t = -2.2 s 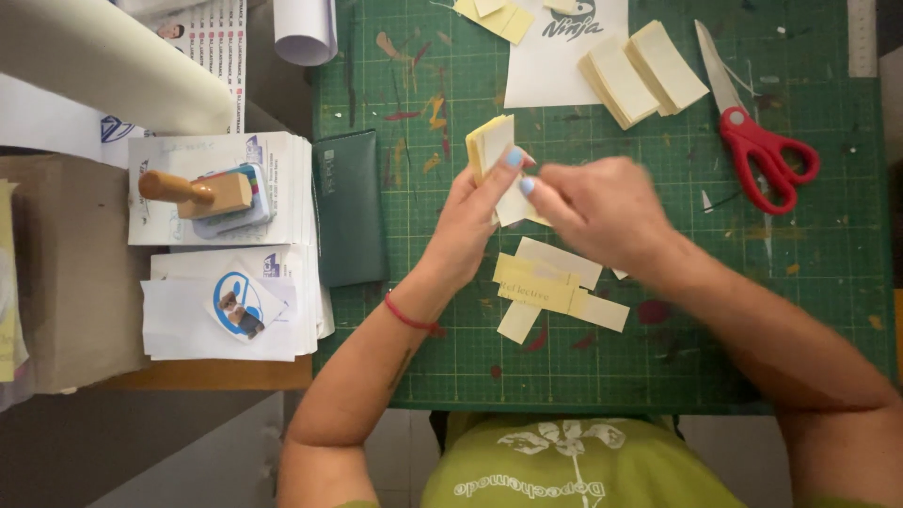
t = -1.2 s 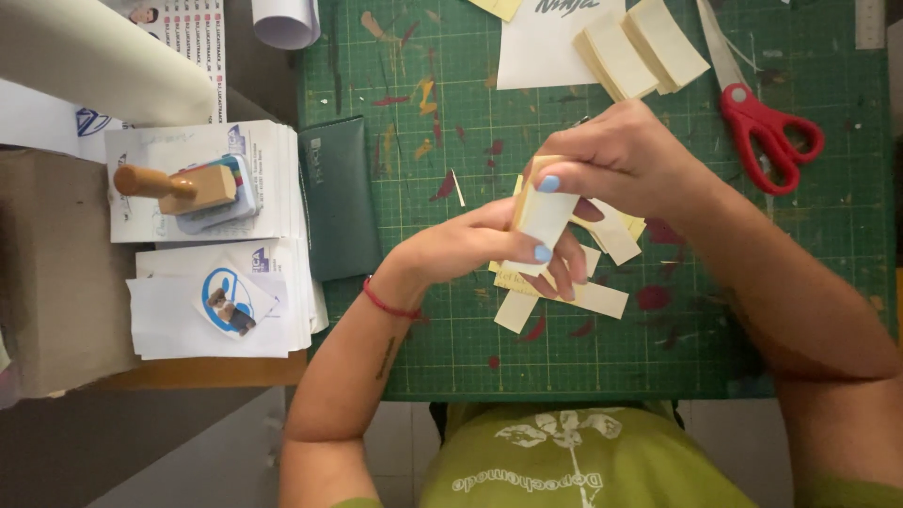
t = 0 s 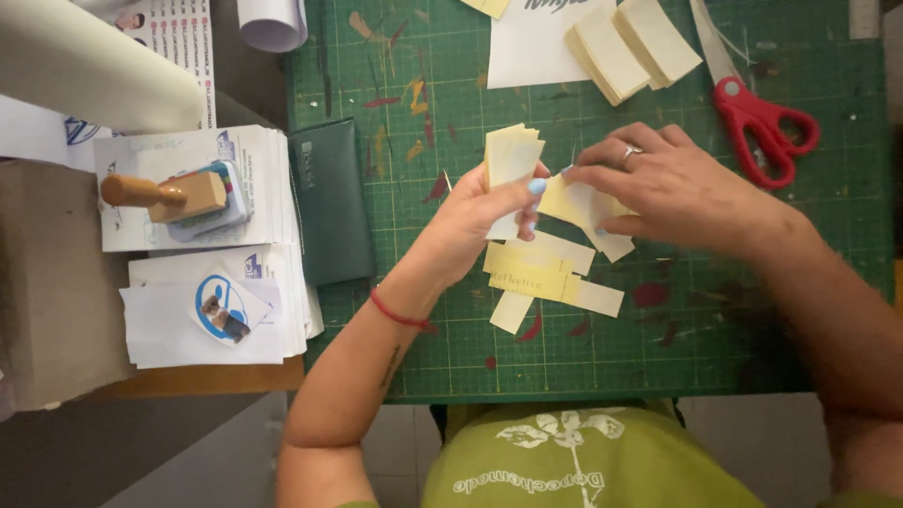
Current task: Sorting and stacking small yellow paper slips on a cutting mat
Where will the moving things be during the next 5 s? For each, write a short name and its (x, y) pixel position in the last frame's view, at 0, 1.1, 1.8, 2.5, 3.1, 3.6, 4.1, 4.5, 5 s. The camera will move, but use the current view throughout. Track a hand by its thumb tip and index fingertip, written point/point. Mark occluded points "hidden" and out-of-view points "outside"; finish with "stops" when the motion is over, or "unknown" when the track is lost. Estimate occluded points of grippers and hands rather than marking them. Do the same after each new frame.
stack of yellow paper slips: (511, 178) (502, 169) (532, 196) (510, 180) (504, 170) (510, 164) (523, 179) (536, 198) (470, 154)
cream paper slip: (602, 230) (516, 197) hidden hidden hidden hidden hidden hidden hidden
left hand: (542, 186)/(546, 181) (506, 149)/(547, 177) (558, 220)/(570, 220) (542, 178)/(536, 194) (536, 177)/(535, 169) (534, 182)/(536, 166) (546, 187)/(552, 195) (564, 218)/(554, 230) (501, 150)/(502, 140)
right hand: (606, 228)/(569, 177) (535, 153)/(544, 147) (574, 117)/(555, 133) (538, 229)/(527, 92) (496, 249)/(510, 96) (493, 162)/(482, 124) (509, 173)/(485, 107) (556, 153)/(516, 174) (544, 309)/(549, 259)

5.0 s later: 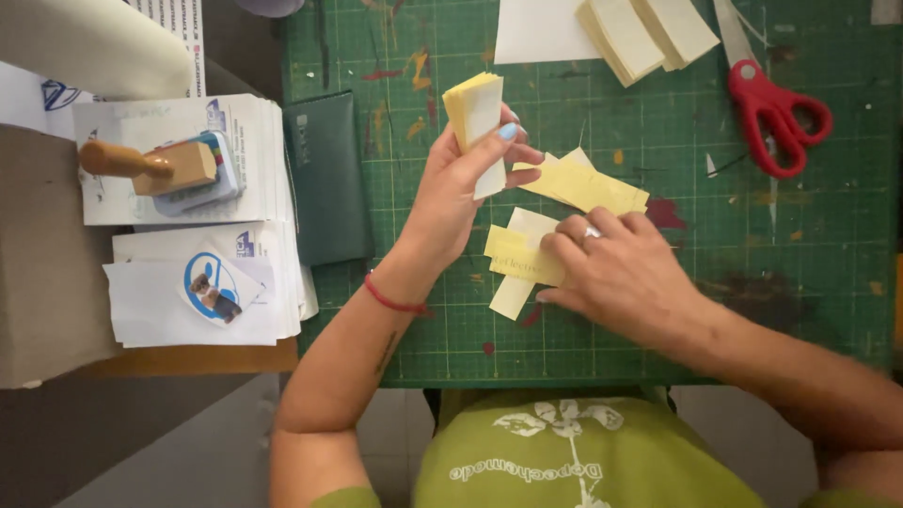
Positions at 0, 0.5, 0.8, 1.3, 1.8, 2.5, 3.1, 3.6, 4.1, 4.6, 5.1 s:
stack of yellow paper slips: (478, 133) (486, 138) (480, 134) (483, 137) (491, 136) (534, 181) (496, 138) (504, 138) (511, 149) (523, 163) (540, 190)
yellow slip with printed lettering: (529, 264) (538, 252) (560, 195) (542, 135) hidden hidden hidden hidden hidden hidden hidden
cream paper slip: (512, 295) (512, 295) (512, 295) (512, 295) (512, 295) (512, 295) (512, 295) (524, 257) (547, 212) hidden hidden
left hand: (512, 129)/(513, 119) (519, 135)/(523, 125) (513, 131)/(519, 122) (503, 119)/(514, 113) (516, 136)/(521, 125) (560, 207)/(564, 187) (531, 148)/(532, 145) (536, 144)/(540, 145) (528, 134)/(544, 152) (557, 184)/(560, 174) (567, 224)/(587, 207)
right hand: (547, 296)/(554, 246) (558, 261)/(558, 246) (605, 198)/(608, 201) (568, 157)/(554, 162) (525, 153)/(538, 159) (556, 167)/(538, 153) (537, 271)/(550, 199) (539, 242)/(558, 221) (559, 185)/(559, 173) (539, 162)/(568, 95) (551, 180)/(556, 173)

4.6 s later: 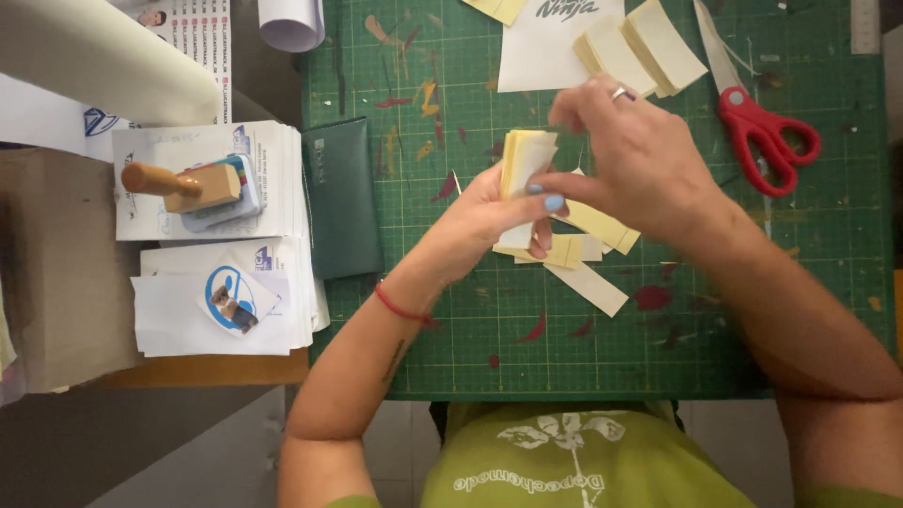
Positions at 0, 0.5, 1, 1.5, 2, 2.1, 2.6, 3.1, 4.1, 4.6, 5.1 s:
stack of yellow paper slips: (523, 183) (540, 209) (495, 172) (466, 165) (477, 159) (478, 158) (478, 165) (483, 164) (534, 203) (504, 171) (511, 176)
yellow paper slip: (546, 250) (546, 250) (546, 250) (546, 250) (531, 235) (533, 230) (572, 167) (514, 168) hidden hidden hidden
cream paper slip: (587, 284) (587, 284) (587, 284) (587, 284) (587, 284) (587, 284) (587, 284) (587, 284) (587, 284) (587, 284) (567, 259)
left hand: (555, 203)/(558, 194) (565, 240)/(584, 224) (526, 168)/(545, 162) (494, 157)/(507, 146) (510, 147)/(519, 140) (508, 146)/(516, 145) (499, 140)/(514, 147) (490, 144)/(522, 138) (566, 221)/(573, 223) (535, 168)/(542, 174) (548, 181)/(552, 174)
right hand: (539, 183)/(565, 122) (550, 200)/(555, 193) (537, 185)/(509, 147) (507, 224)/(509, 197) (546, 246)/(558, 233) (550, 246)/(561, 235) (594, 167)/(576, 177) (537, 177)/(530, 195) (538, 176)/(516, 172) (588, 277)/(553, 224) (597, 244)/(586, 236)

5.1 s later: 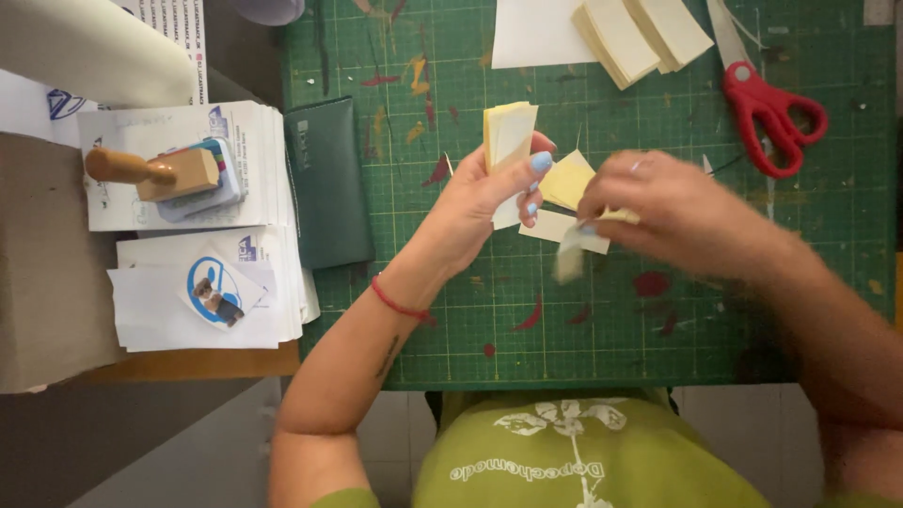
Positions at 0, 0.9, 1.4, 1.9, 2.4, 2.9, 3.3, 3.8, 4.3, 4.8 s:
stack of yellow paper slips: (508, 158) (534, 195) (485, 147) (469, 154) (457, 137) (481, 154) (480, 151) (482, 151) (479, 146) (500, 150)
cream paper slip: (562, 231) (562, 231) (562, 231) (562, 231) (562, 231) (561, 238) (597, 303) (661, 385) (490, 174) hidden
left hand: (547, 163)/(551, 156) (566, 214)/(572, 211) (514, 135)/(528, 142) (496, 136)/(517, 149) (489, 120)/(496, 116) (509, 127)/(513, 155) (506, 126)/(514, 151) (471, 115)/(514, 141) (478, 121)/(508, 137) (516, 124)/(538, 129)
right hand: (597, 230)/(586, 221) (541, 178)/(535, 166) (573, 114)/(556, 130) (500, 188)/(506, 191) (555, 224)/(572, 195) (565, 227)/(529, 207) (602, 398)/(579, 278) (679, 379)/(648, 363) (520, 155)/(510, 138) (516, 215)/(508, 145)

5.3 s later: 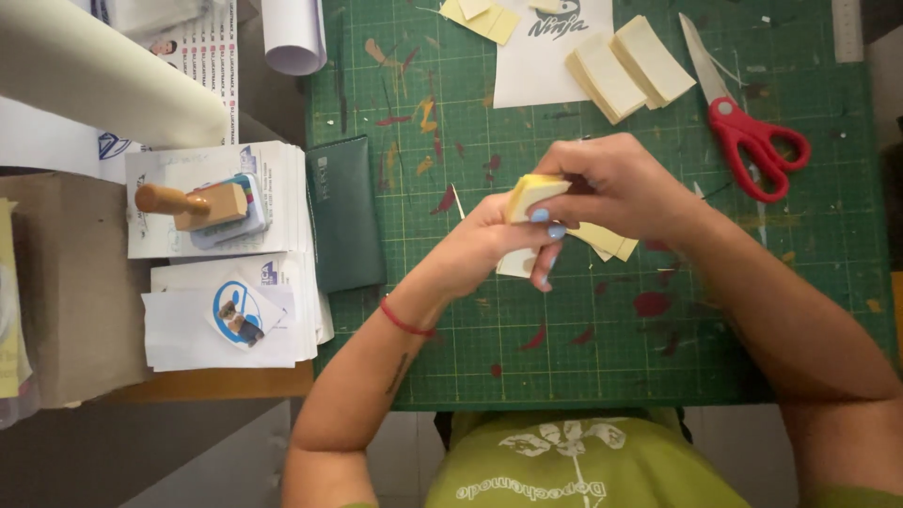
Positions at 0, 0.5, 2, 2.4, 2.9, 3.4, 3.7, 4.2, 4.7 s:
stack of yellow paper slips: (528, 219) (527, 209) (492, 180) (494, 181) (505, 183) (535, 210) (535, 227) (493, 190) (481, 190)
yellow paper slip: (601, 237) (601, 237) (584, 214) (539, 169) (513, 192) hidden hidden hidden hidden
left hand: (559, 232)/(560, 231) (557, 225)/(565, 224) (517, 163)/(529, 161) (511, 157)/(534, 156) (520, 175)/(539, 171) (564, 227)/(561, 233) (568, 236)/(582, 236) (522, 180)/(541, 170) (508, 174)/(548, 181)
right hand: (534, 209)/(536, 192) (576, 175)/(541, 161) (608, 213)/(595, 201) (559, 179)/(549, 151) (532, 194)/(522, 165) (542, 206)/(515, 171) (545, 200)/(522, 197) (528, 193)/(560, 129) (499, 232)/(503, 227)

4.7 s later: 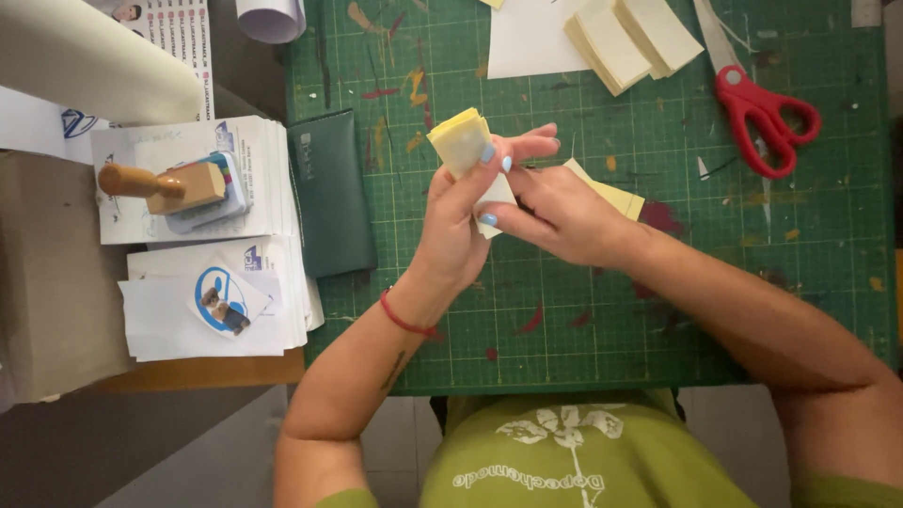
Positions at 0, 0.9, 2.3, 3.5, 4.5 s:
stack of yellow paper slips: (471, 167) (474, 159) (487, 163) (445, 149) (510, 173)
yellow paper slip: (544, 216) (541, 210) (554, 173) (506, 208) (542, 216)
left hand: (500, 148)/(543, 155) (503, 138)/(515, 127) (515, 137)/(530, 133) (465, 119)/(479, 125) (548, 183)/(555, 172)
right hand: (491, 211)/(495, 205) (552, 213)/(573, 203) (572, 177)/(554, 182) (542, 236)/(541, 245) (580, 169)/(569, 162)

